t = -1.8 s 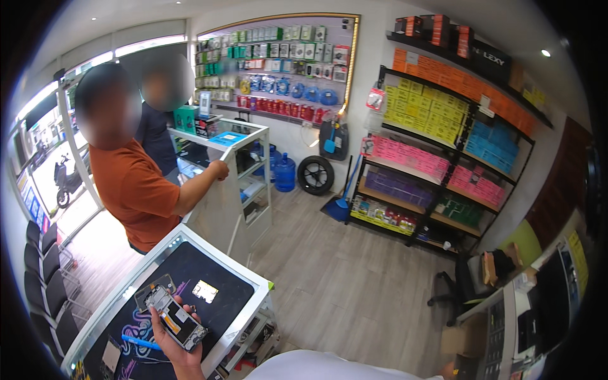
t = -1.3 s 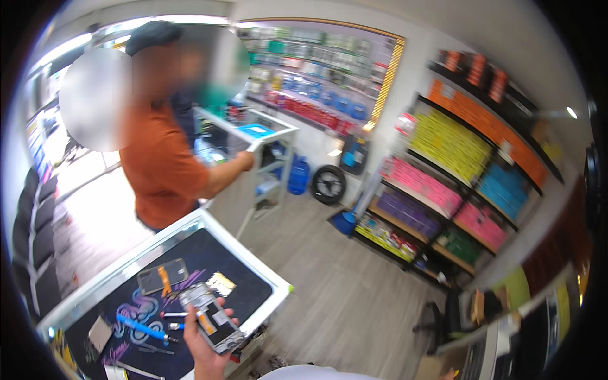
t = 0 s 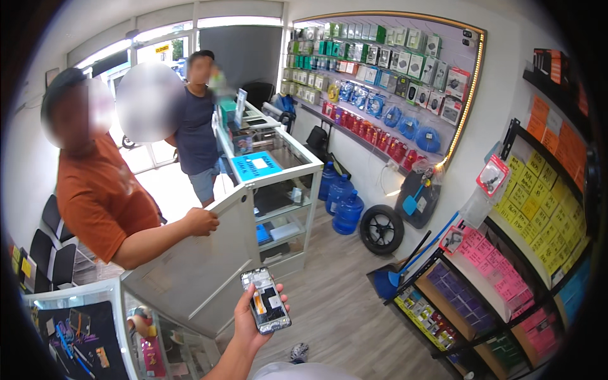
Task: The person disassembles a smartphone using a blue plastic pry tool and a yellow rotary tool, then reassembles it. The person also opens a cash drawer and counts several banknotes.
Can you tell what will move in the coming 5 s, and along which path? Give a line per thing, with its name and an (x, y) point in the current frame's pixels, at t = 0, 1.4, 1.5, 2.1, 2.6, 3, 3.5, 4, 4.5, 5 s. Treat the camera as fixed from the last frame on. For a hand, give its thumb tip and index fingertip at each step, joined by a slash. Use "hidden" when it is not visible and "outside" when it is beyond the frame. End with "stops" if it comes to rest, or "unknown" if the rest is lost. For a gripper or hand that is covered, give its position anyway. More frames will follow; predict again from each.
disassembled smartphone frame: (266, 300) (315, 156) (314, 149) (333, 137) (381, 177) (422, 245) (425, 348) outside hidden hidden
yellow and black rotary tool: hidden (359, 140) (357, 121) (338, 129) (351, 127) (388, 206) (409, 300) outside hidden hidden
left hand: (249, 284)/(270, 279) (306, 150)/(306, 147) (305, 143)/(304, 140) (329, 135)/(322, 132) (394, 182)/(375, 174) (440, 260)/(420, 246) (449, 366)/(420, 359) unknown
right hand: (348, 339)/(349, 343) (357, 143)/(357, 138) (354, 122)/(354, 116) (337, 127)/(335, 130) (346, 120)/(347, 128) (402, 202)/(371, 210) (416, 282)/(402, 309) outside unknown

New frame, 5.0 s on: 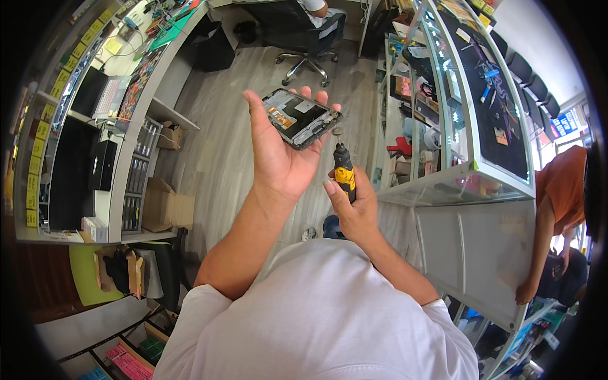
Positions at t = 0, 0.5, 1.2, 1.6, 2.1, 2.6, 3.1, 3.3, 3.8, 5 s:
disassembled smartphone frame: (299, 118) (351, 51) (365, 24) (373, 23) (384, 26) (391, 27) (394, 23) (393, 21) (390, 15) (395, 18)
yellow and black rotary tool: (344, 173) (379, 102) (384, 72) (395, 71) (406, 75) (405, 77) (399, 77) (399, 78) (403, 77) (411, 78)
left hand: (245, 96)/(301, 90) (313, 25)/(349, 35) outside/(373, 13) outside/(372, 10) outside/(384, 11) (364, 0)/(396, 14) outside/(397, 12) outside/(395, 9) outside/(390, 2) outside/(396, 5)
right hand: (323, 188)/(330, 177) (364, 108)/(370, 100) (369, 71)/(379, 69) (379, 69)/(389, 69) (391, 73)/(399, 73) (390, 76)/(399, 73) (383, 77)/(392, 71) (384, 77)/(393, 72) (387, 77)/(397, 72) (396, 76)/(405, 72)

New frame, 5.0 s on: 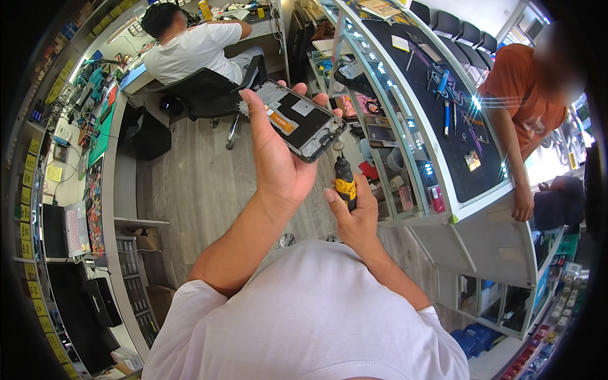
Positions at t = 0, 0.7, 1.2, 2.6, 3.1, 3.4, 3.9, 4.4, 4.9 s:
disassembled smartphone frame: (295, 119) (299, 123) (298, 123) (246, 102) (274, 63) (291, 47) (303, 33) (319, 33) (332, 32)
yellow and black rotary tool: (345, 184) (349, 184) (349, 182) (300, 154) (313, 115) (323, 91) (348, 44) (330, 77) (348, 80)
left hand: (239, 96)/(289, 86) (244, 101)/(292, 91) (244, 100)/(291, 90) (212, 82)/(250, 75) (243, 47)/(274, 44) (267, 32)/(291, 32) (295, 18)/(313, 17) (313, 26)/(321, 24) (328, 24)/(334, 21)
right hand: (324, 193)/(335, 177) (329, 192)/(340, 177) (329, 190)/(340, 175) (282, 158)/(295, 149) (297, 123)/(306, 113) (306, 94)/(311, 93) (341, 40)/(335, 52) (313, 76)/(321, 81) (332, 76)/(339, 82)

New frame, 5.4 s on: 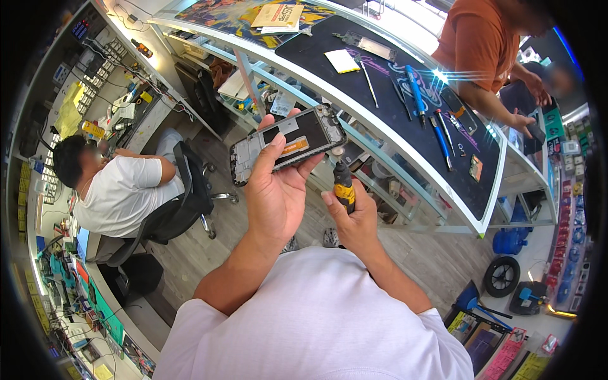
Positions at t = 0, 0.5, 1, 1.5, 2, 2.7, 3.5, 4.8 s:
disassembled smartphone frame: (288, 144) (290, 138) (288, 141) (289, 145) (294, 149) (312, 144) (249, 151) (290, 15)
yellow and black rotary tool: (344, 188) (348, 181) (351, 180) (355, 183) (361, 188) (379, 177) (383, 128) (316, 18)
left hand: (275, 138)/(274, 114) (277, 133)/(277, 110) (275, 135)/(274, 112) (276, 140)/(279, 117) (281, 144)/(287, 122) (297, 139)/(304, 116) (211, 143)/(241, 131) (294, 4)/(293, 6)
right hand: (323, 197)/(334, 195) (325, 191)/(337, 190) (329, 188)/(341, 189) (333, 190)/(345, 192) (337, 193)/(348, 194) (348, 186)/(356, 182) (365, 178)/(364, 126) (318, 41)/(327, 34)

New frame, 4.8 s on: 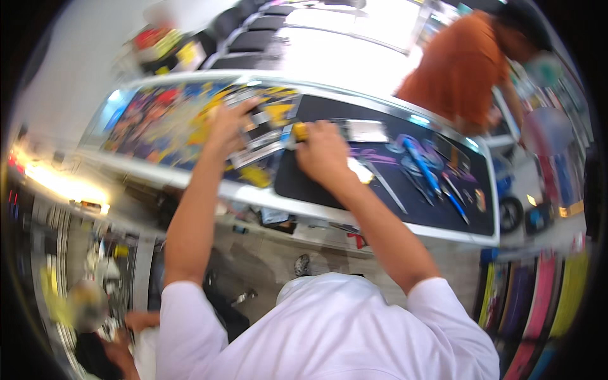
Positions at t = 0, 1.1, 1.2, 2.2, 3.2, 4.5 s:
yellow and black rotary tool: (306, 131) (506, 242) (506, 242) hidden hidden hidden
left hand: (253, 102)/(249, 103) (495, 244)/(477, 248) (505, 260)/(488, 261) (457, 285)/(453, 284) outside unknown
right hand: (303, 146)/(307, 130) (499, 267)/(491, 255) (501, 271)/(491, 260) (400, 367)/(394, 366) outside unknown

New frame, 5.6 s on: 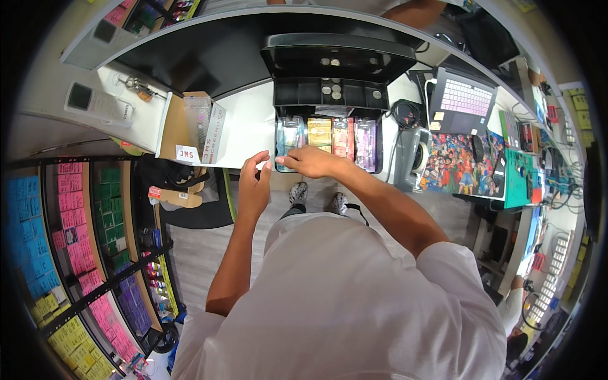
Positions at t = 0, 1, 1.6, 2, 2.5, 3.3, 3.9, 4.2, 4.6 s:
bunch of mostly purple banknotes: (366, 145) (423, 184) (417, 189) (408, 172) (407, 152) (394, 172) (377, 153) (382, 172) (398, 187)
left hand: (269, 165)/(267, 155) (368, 177)/(375, 163) (366, 174)/(375, 161) (364, 172)/(360, 170) (362, 176)/(358, 171) (319, 136)/(314, 128) (313, 147)/(310, 149) (291, 164)/(296, 166) (297, 164)/(298, 163)
right hand: (281, 161)/(296, 167) (434, 183)/(433, 171) (425, 185)/(422, 175) (412, 172)/(405, 159) (408, 151)/(404, 141) (395, 168)/(392, 155) (382, 144)/(380, 132) (388, 163)/(385, 152) (404, 181)/(404, 168)

